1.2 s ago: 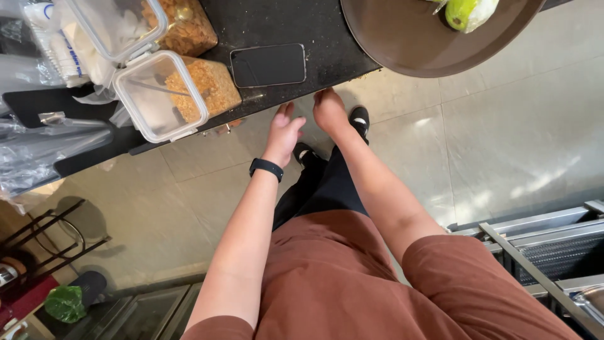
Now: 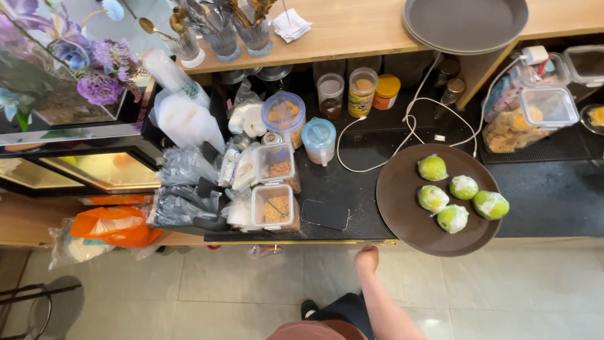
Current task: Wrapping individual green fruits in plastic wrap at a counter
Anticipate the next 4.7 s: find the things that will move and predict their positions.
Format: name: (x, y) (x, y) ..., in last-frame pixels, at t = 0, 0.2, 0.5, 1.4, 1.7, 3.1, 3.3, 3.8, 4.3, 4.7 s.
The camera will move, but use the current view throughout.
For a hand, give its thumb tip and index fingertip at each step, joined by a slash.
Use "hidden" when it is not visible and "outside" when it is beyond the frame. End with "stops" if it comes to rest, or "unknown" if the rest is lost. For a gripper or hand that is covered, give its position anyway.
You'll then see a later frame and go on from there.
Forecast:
plastic-wrapped green fruit: (432, 168) (432, 168) (432, 168) (432, 168) hidden hidden hidden (471, 173) outside outside
plastic-wrapped green fruit: (463, 187) (463, 187) (463, 187) (463, 187) (463, 187) (472, 170) (474, 160) (495, 184) outside outside
plastic-wrapped green fruit: (432, 198) (432, 198) (432, 198) (432, 198) (435, 196) (462, 188) (467, 181) (480, 200) outside outside
plastic-wrapped green fruit: (452, 218) (452, 218) (452, 218) (452, 218) (443, 212) (565, 288) outside outside outside outside
plastic-wrapped green fruit: (491, 205) (491, 205) (491, 205) (491, 205) (481, 202) (563, 262) outside outside outside outside
right hand: (355, 256)/(361, 250) (359, 253)/(355, 248) (374, 247)/(370, 252) (440, 230)/(463, 210) (434, 222)/(455, 207) (542, 295)/(561, 273) (597, 334)/outside outside outside outside

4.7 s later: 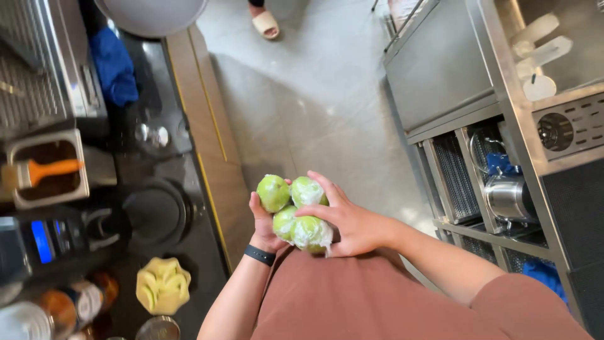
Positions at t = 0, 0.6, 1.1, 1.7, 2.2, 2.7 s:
plastic-wrapped green fruit: (273, 192) outside outside outside outside outside
plastic-wrapped green fruit: (280, 206) outside outside outside outside outside
plastic-wrapped green fruit: (287, 223) (308, 30) outside outside outside outside
plastic-wrapped green fruit: (312, 233) outside outside outside outside outside
plastic-wrapped green fruit: (308, 192) outside outside outside outside outside
left hand: (253, 190)/(292, 178) outside/(315, 2) outside outside outside outside
right hand: (329, 252)/(293, 215) (347, 16)/outside outside outside outside outside

